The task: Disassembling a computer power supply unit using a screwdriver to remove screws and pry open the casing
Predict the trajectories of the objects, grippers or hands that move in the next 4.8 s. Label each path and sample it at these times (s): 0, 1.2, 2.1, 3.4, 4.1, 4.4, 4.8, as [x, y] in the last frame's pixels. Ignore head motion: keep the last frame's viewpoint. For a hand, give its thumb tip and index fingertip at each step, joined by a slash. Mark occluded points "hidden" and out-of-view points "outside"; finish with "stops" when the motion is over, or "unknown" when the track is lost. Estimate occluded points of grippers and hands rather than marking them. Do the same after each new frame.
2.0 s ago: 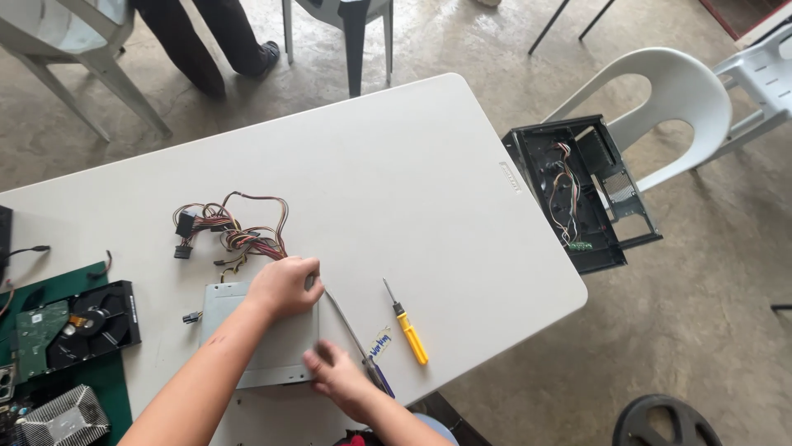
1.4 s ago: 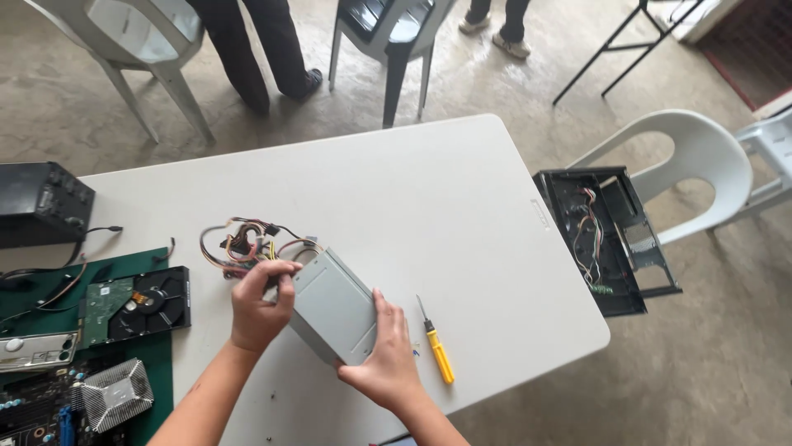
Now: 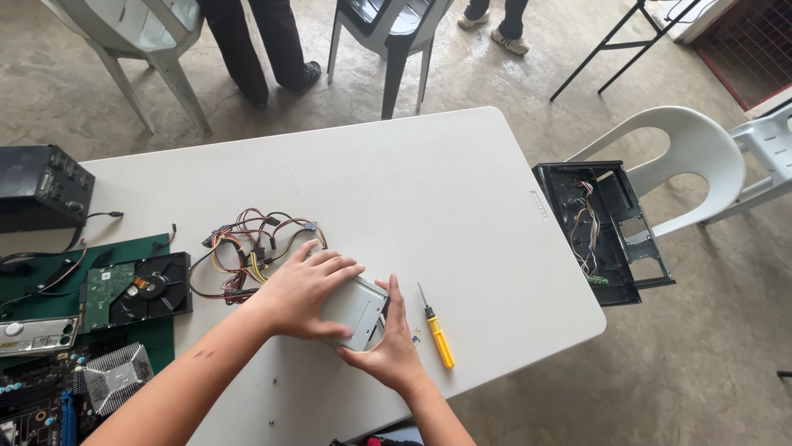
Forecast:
grey power supply unit with cables: [340, 310] [333, 307] [331, 331] [339, 369] [340, 376] [340, 369] [343, 364]
long screwdriver with dark blue handle: [403, 362] [403, 362] [403, 362] [402, 334] [456, 378] [433, 370] [415, 365]
left hand: [348, 339]/[361, 268] [306, 348]/[312, 250] [299, 365]/[301, 284] [309, 393]/[310, 308] [312, 409]/[323, 320] [318, 400]/[321, 316] [318, 394]/[319, 313]
right hand: [338, 350]/[396, 277] [346, 353]/[387, 274] [355, 375]/[376, 299] [412, 356]/[421, 357] [485, 397]/[482, 386] [450, 399]/[456, 384] [425, 410]/[436, 386]

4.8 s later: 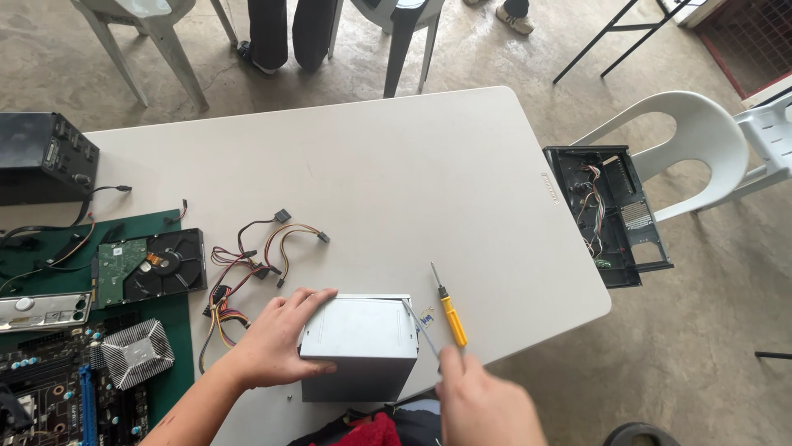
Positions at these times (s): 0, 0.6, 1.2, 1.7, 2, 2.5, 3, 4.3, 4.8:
grey power supply unit with cables: [358, 343] [357, 338] [357, 339] [357, 345] [356, 352] [362, 366] [361, 368] [370, 356] [367, 355]
long screwdriver with dark blue handle: [432, 344] [422, 354] [458, 277] [428, 294] [426, 304] [429, 322] [423, 326] [438, 315] [437, 315]
left hand: [334, 371]/[334, 292] [337, 362]/[332, 290] [336, 360]/[333, 287] [334, 377]/[334, 293] [331, 388]/[329, 312] [338, 413]/[331, 327] [339, 418]/[329, 330] [353, 386]/[335, 304] [338, 397]/[317, 332]
right hand: [440, 387]/[451, 365] [435, 402]/[431, 369] [455, 342]/[458, 323] [393, 373]/[407, 312] [394, 386]/[409, 314] [399, 405]/[406, 333] [392, 412]/[408, 333] [404, 391]/[423, 330] [402, 396]/[423, 327]

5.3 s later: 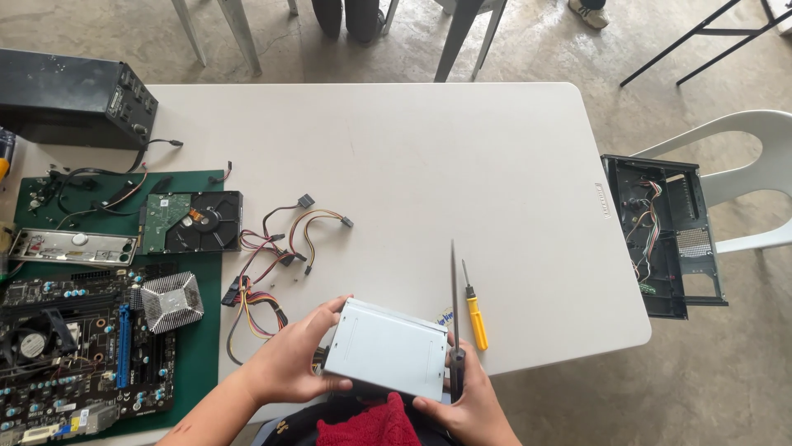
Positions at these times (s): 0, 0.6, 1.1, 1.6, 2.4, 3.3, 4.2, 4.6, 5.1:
grey power supply unit with cables: [387, 351] [386, 352] [385, 353] [384, 354] [387, 333] [402, 263] [402, 265] stops
long screwdriver with dark blue handle: [455, 325] [448, 325] [459, 318] [458, 319] [457, 284] [457, 203] [456, 205] [458, 196] [444, 176]
left hand: [350, 389]/[342, 328] [347, 392]/[358, 320] [349, 394]/[354, 322] [350, 394]/[354, 321] [360, 347]/[361, 285] [389, 214]/[393, 214] [385, 217]/[394, 217] [427, 216]/[411, 222] [423, 211]/[410, 228]
right hand: [415, 400]/[447, 334] [415, 402]/[440, 332] [414, 403]/[449, 326] [414, 399]/[446, 325] [423, 349]/[441, 308] [439, 211]/[451, 232] [441, 211]/[451, 230] [448, 213]/[456, 224] [441, 207]/[446, 213]

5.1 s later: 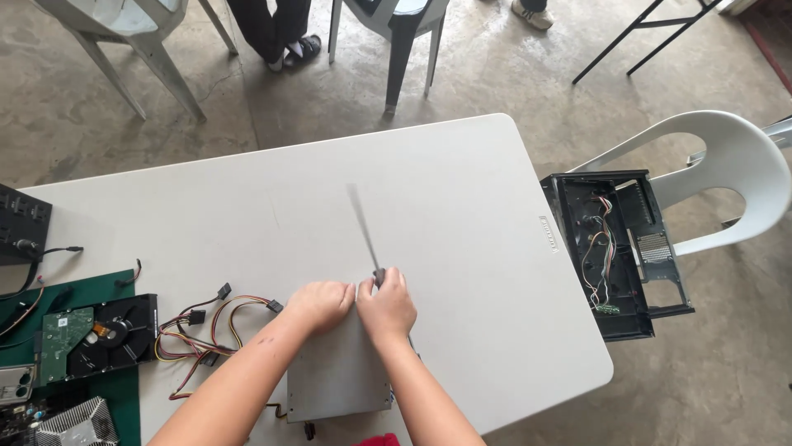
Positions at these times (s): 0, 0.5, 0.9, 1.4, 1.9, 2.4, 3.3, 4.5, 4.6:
grey power supply unit with cables: [339, 362] [344, 360] [341, 372] [339, 397] [339, 406] [349, 386] [326, 372] [316, 381] [316, 381]
long screwdriver with dark blue handle: [371, 250] [356, 258] [357, 257] [376, 299] [405, 300] [462, 325] [462, 328] outside outside
left hand: [351, 293]/[345, 307] [353, 301]/[343, 324] [356, 298]/[343, 316] [324, 326]/[318, 351] [329, 385]/[326, 352] [343, 396]/[306, 344] [337, 327]/[322, 311] outside outside
right hand: [371, 286]/[378, 289] [369, 289]/[376, 295] [367, 285]/[373, 293] [383, 325]/[388, 338] [401, 329]/[404, 333] [472, 358]/[480, 341] [474, 360]/[482, 344] outside outside

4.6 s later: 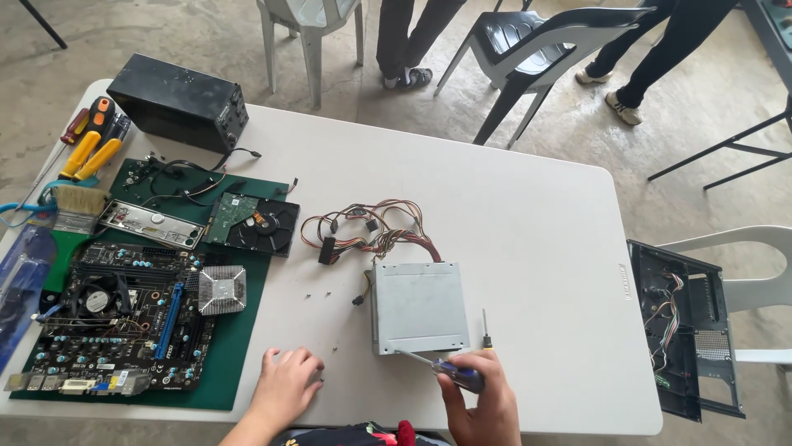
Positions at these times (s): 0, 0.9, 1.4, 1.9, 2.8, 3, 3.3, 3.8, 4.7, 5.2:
grey power supply unit with cables: [418, 307] [418, 307] [418, 307] [418, 307] [413, 309] [436, 312] [458, 321] [468, 317] [426, 353] [426, 353]
long screwdriver with dark blue handle: [438, 365] [253, 354] stops
small yellow screwdriver: [488, 343] [488, 343] [488, 343] [488, 343] [488, 343] [488, 343] [488, 343] [488, 343] [488, 343] [523, 354]
left hand: [317, 383]/[316, 373] [233, 423]/[236, 422] [268, 360]/[267, 352] [355, 329]/[355, 297] [352, 360]/[371, 348] [365, 347]/[381, 339] [356, 346]/[379, 338] [357, 339]/[359, 334] [342, 336]/[350, 329] [362, 304]/[374, 295]
right hand: [444, 376]/[456, 359] [239, 408]/[247, 414] [414, 349]/[414, 333] [467, 357]/[479, 342] [425, 351]/[453, 327] [479, 327]/[470, 326] [512, 326]/[481, 328] [522, 331]/[492, 338] [481, 371]/[467, 355] [529, 359]/[535, 353]

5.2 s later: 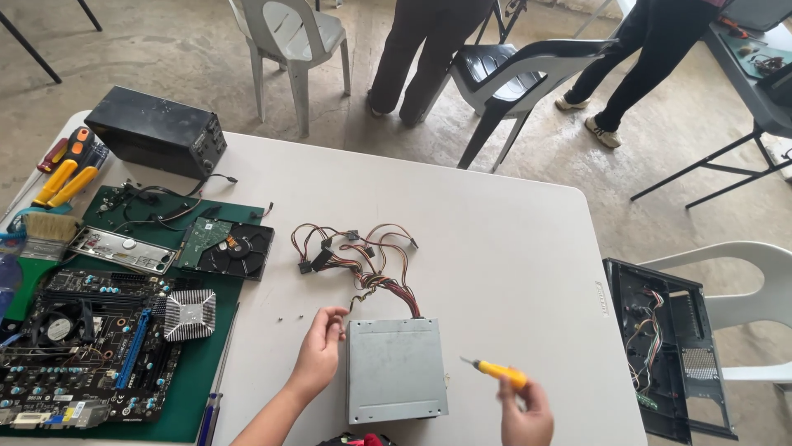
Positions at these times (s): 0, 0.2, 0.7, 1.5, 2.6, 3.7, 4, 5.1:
small yellow screwdriver: [497, 370] [500, 362] [416, 346] [407, 332] [405, 326] [368, 310] [357, 308] [369, 287]
left hand: [335, 324]/[347, 315] [350, 321]/[361, 309] [361, 329]/[370, 314] [348, 322]/[356, 314] [355, 325]/[358, 325] [354, 323]/[362, 321] [353, 324]/[360, 322] [380, 316]/[385, 279]
right hand: [504, 376]/[511, 370] [510, 363]/[515, 353] [431, 354]/[439, 340] [423, 339]/[425, 326] [419, 329]/[422, 317] [372, 311]/[381, 308] [358, 299]/[382, 320] [378, 300]/[384, 281]

